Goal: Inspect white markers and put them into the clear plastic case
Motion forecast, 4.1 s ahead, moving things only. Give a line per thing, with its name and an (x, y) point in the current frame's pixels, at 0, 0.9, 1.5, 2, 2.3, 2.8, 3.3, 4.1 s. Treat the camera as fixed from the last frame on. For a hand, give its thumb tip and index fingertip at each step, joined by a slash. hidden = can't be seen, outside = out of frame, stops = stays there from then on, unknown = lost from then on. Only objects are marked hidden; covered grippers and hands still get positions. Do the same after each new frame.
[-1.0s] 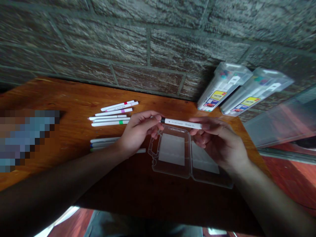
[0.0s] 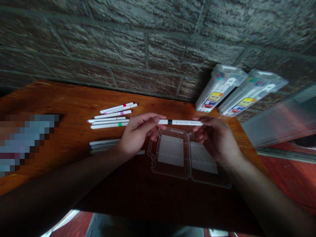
white marker with black band: (179, 122) (185, 123) (186, 124) (186, 126) (186, 126) (184, 124) (183, 124) (180, 126)
left hand: (162, 118)/(166, 118) (170, 127)/(174, 118) (170, 126)/(175, 121) (170, 127)/(175, 124) (173, 132)/(175, 125) (172, 129)/(172, 121) (169, 125)/(169, 121) (171, 128)/(166, 127)

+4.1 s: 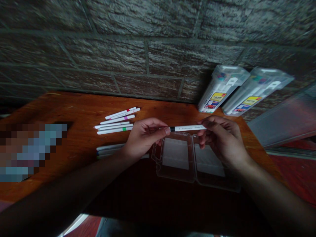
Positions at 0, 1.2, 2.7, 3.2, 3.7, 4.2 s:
white marker with black band: (183, 128) (182, 133) (183, 141) (181, 137) (176, 134) (174, 132)
left hand: (174, 132)/(168, 130) (174, 134)/(172, 131) (174, 140)/(176, 139) (172, 133)/(173, 135) (168, 127)/(169, 128) (163, 123)/(163, 124)
right hand: (201, 122)/(200, 125) (189, 134)/(190, 135) (180, 143)/(179, 143) (181, 143)/(179, 139) (184, 140)/(180, 135) (185, 140)/(179, 133)

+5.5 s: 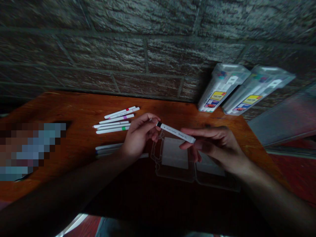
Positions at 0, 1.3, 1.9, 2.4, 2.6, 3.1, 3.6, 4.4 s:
white marker with black band: (171, 130) (173, 126) (172, 128) (173, 128) (173, 129) (179, 139) (182, 151) (178, 143)
left hand: (160, 120)/(159, 121) (160, 118)/(160, 123) (162, 119)/(162, 122) (169, 126)/(168, 121) (173, 132)/(171, 124) (181, 147)/(178, 138) (182, 156)/(185, 148) (178, 148)/(185, 137)
right hand: (192, 145)/(181, 130) (198, 133)/(186, 124) (184, 136)/(181, 132) (184, 136)/(181, 134) (183, 137)/(180, 136) (183, 141)/(181, 138) (182, 146)/(177, 146) (180, 148)/(174, 145)

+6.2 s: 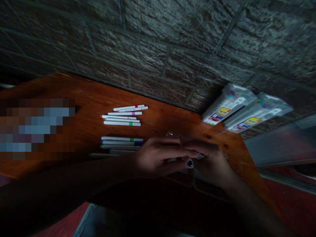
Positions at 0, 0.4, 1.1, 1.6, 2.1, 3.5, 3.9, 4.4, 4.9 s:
white marker with black band: (190, 161) (190, 161) (180, 136) (190, 136) (191, 147) (189, 153) (188, 153) (193, 151) (199, 137)
left hand: (189, 165)/(197, 157) (189, 164)/(198, 158) (180, 126)/(176, 129) (182, 137)/(183, 135) (183, 151)/(188, 146) (183, 152)/(190, 150) (183, 153)/(192, 150) (185, 154)/(196, 150) (181, 138)/(185, 137)
right hand: (185, 154)/(180, 152) (184, 155)/(180, 153) (185, 149)/(183, 146) (201, 136)/(201, 132) (196, 155)/(196, 144) (191, 167)/(190, 149) (191, 167)/(191, 148) (194, 164)/(197, 147) (209, 135)/(207, 138)

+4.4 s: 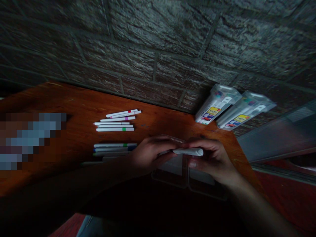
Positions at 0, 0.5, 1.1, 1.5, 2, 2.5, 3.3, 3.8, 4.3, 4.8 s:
white marker with black band: (184, 151) (190, 138) (180, 160) (181, 157) (182, 149) (166, 150) (161, 155) stops
left hand: (178, 156)/(187, 151) (173, 140)/(177, 139) (174, 140)/(176, 137) (173, 140)/(174, 135) (168, 130)/(169, 128) (157, 183)/(163, 174) (156, 183)/(159, 180) (157, 181)/(160, 179) (155, 181)/(160, 180) (156, 179)/(161, 177)
right hand: (185, 164)/(186, 147) (199, 135)/(198, 138) (176, 157)/(174, 150) (179, 151)/(179, 126) (183, 140)/(186, 124) (162, 143)/(167, 133) (160, 147)/(159, 144) (161, 148)/(161, 142) stops

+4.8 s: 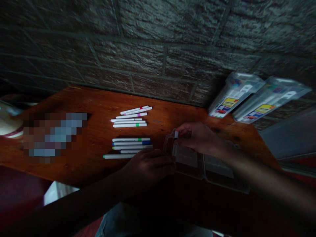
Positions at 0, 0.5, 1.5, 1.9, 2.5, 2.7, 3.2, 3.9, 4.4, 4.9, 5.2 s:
white marker with black band: (175, 147) (177, 153) stops
white marker with green band: (131, 140) (131, 140) (152, 123) (187, 118) (195, 124) (195, 129) (200, 133) (205, 134) (203, 138) stops
left hand: (172, 170)/(176, 169) (164, 150)/(169, 147) (151, 124)/(152, 126) (194, 122)/(187, 124) (184, 124)/(185, 124) (185, 129)/(187, 127) (190, 136)/(196, 128) (186, 133)/(200, 127) (186, 131)/(197, 135) stops
right hand: (175, 141)/(174, 135) (180, 124)/(180, 120) (190, 127)/(189, 131) (182, 131)/(180, 125) (199, 125)/(198, 126) (191, 133)/(193, 131) (193, 134)/(195, 134) (198, 135)/(203, 139) (196, 138)/(197, 140) stops

